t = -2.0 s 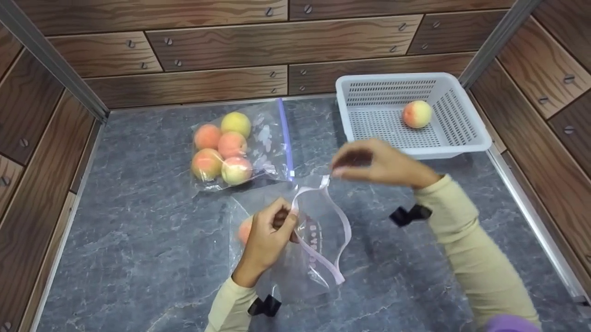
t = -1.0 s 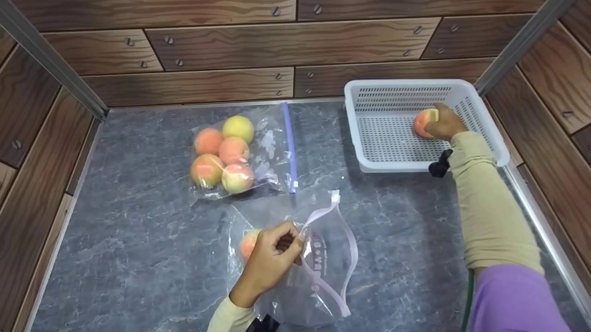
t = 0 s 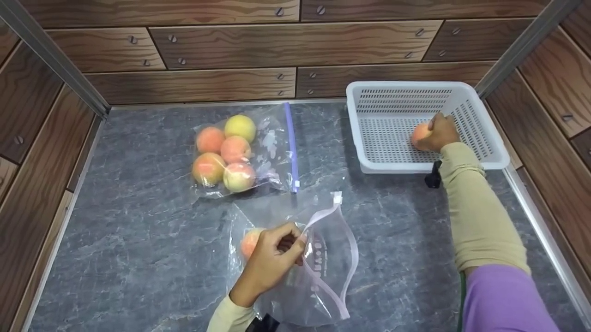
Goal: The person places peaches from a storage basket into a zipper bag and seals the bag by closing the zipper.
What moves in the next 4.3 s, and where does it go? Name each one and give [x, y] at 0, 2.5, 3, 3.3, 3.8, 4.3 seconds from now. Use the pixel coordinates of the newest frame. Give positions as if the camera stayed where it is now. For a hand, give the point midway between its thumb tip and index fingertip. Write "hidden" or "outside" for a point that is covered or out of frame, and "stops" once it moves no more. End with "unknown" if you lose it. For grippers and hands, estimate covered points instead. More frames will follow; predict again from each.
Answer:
clear zipper bag with pink zipper: [294, 258] [289, 265] [289, 265] [288, 265] [295, 260] [289, 245]
yellow-red peach: [424, 136] hidden hidden [269, 285] [273, 287] [277, 289]
left hand: [313, 246] [337, 249] [338, 250] [336, 249] [322, 241] [308, 227]

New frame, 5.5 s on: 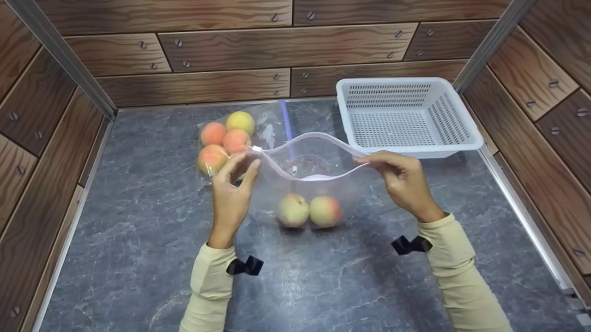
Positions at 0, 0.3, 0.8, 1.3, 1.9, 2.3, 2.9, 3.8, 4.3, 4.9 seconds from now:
clear zipper bag with pink zipper: [311, 184] [315, 188] [314, 187] [317, 188] [297, 197] [296, 192] [300, 194] [278, 187] [278, 189] [270, 218]
yellow-red peach: [324, 211] [334, 208] [334, 208] [329, 209] [322, 210] [320, 212] [320, 211] [312, 219] [276, 240] [229, 247]
yellow-red peach: [293, 210] [302, 212] [303, 215] [300, 218] [292, 221] [289, 221] [290, 221] [274, 215] [246, 217] [225, 209]
left hand: [266, 163] [267, 168] [271, 174] [271, 181] [251, 178] [243, 178] [250, 176] [254, 220] [263, 219] [242, 211]
right hand: [372, 167] [390, 156] [356, 136] [270, 176] [317, 160] [363, 151] [345, 151] [324, 163] [328, 170] [323, 225]

